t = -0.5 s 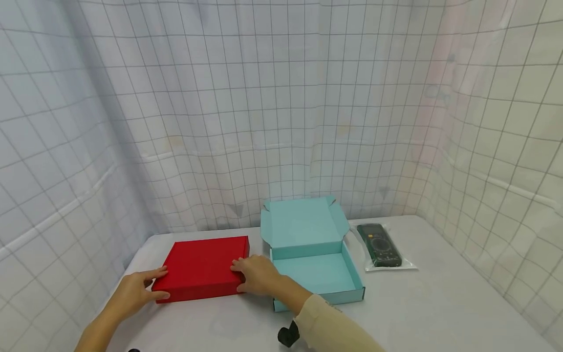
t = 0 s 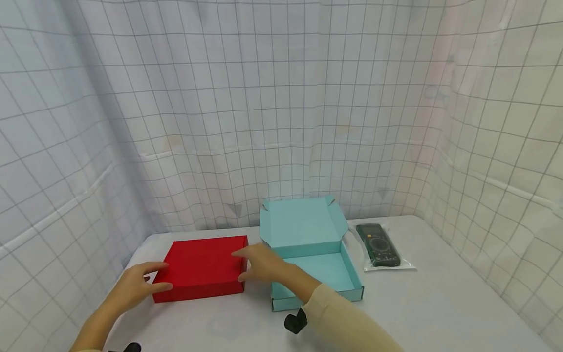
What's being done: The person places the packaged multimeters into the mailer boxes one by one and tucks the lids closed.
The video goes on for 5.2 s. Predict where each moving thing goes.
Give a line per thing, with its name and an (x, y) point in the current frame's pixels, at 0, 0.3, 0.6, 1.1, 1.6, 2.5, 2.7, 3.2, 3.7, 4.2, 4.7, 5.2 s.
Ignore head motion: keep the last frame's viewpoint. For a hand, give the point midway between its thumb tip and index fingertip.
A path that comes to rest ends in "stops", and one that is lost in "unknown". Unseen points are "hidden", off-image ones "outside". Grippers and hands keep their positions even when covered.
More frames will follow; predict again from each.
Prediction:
left hand: (162, 274) (167, 264) (177, 258) (191, 257) (209, 258) (245, 266) (251, 268) (264, 276) stops
right hand: (226, 267) (234, 260) (244, 253) (259, 246) (278, 241) (311, 234) (319, 233) (333, 229) (348, 230) (363, 234) (370, 244) (371, 248)

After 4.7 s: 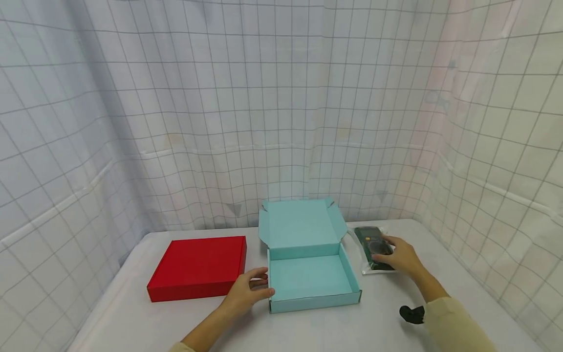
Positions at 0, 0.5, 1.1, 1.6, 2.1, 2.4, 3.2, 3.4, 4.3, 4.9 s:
green multimeter in clear bag: (376, 247) (375, 247) (376, 247) (379, 240) (378, 235) (383, 233) (361, 233) (353, 236) (318, 264) (312, 272)
right hand: (368, 246) (369, 251) (373, 253) (379, 248) (378, 243) (383, 241) (366, 238) (359, 240) (326, 260) (317, 265)

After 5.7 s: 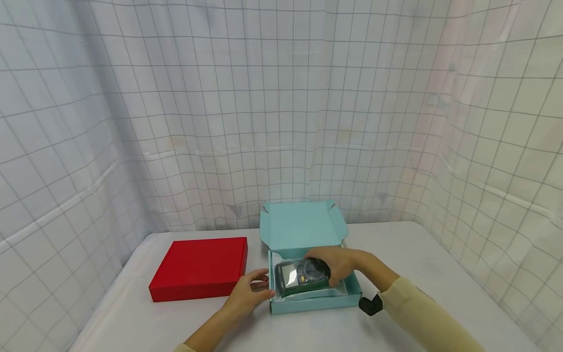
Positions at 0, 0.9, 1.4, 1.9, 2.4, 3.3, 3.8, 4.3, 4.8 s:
left hand: (264, 281) (264, 281) (264, 280) (262, 270) (255, 244) (252, 222) (259, 223) (263, 224) (264, 229)
right hand: (306, 269) (311, 272) (313, 271) (316, 259) (316, 242) (334, 217) (335, 220) (329, 222) (330, 224)

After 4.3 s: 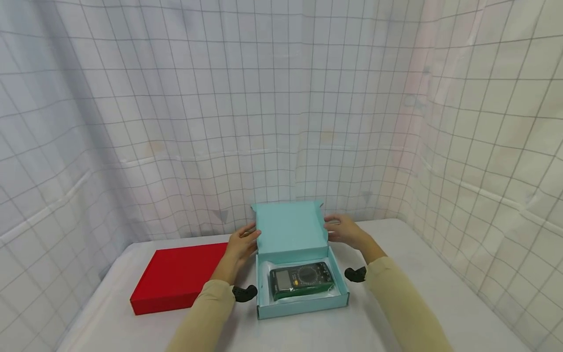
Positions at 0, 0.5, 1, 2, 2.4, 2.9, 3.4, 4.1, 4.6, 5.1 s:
left hand: (249, 228) (251, 233) (252, 233) (252, 236) (253, 240) (255, 248) (255, 253) (254, 258) (248, 257) (246, 257)
right hand: (315, 223) (316, 225) (316, 228) (318, 231) (318, 234) (319, 237) (320, 241) (324, 246) stops

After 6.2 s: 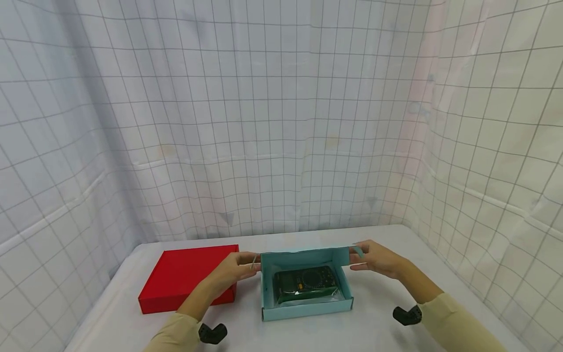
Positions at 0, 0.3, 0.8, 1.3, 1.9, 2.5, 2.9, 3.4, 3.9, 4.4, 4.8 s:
left hand: (252, 260) (251, 258) (252, 260) (253, 262) (252, 266) (254, 270) (255, 274) (255, 278) stops
right hand: (337, 258) (338, 252) (336, 255) (337, 257) (337, 259) (335, 266) (334, 269) (333, 274) (331, 276) (331, 279) (329, 280)

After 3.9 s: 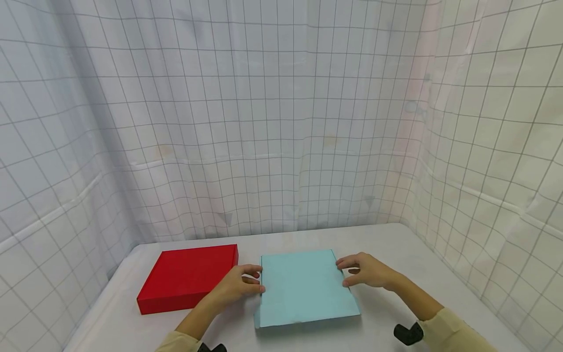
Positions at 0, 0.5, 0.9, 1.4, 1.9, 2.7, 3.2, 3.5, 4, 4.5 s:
left hand: (255, 278) (255, 280) (255, 280) (250, 293) (252, 317) (255, 318) (253, 319) (254, 316) (261, 296) (267, 301)
right hand: (330, 275) (329, 278) (328, 279) (310, 284) (311, 286) (311, 287) (311, 286) (311, 286) (315, 285) (334, 284)

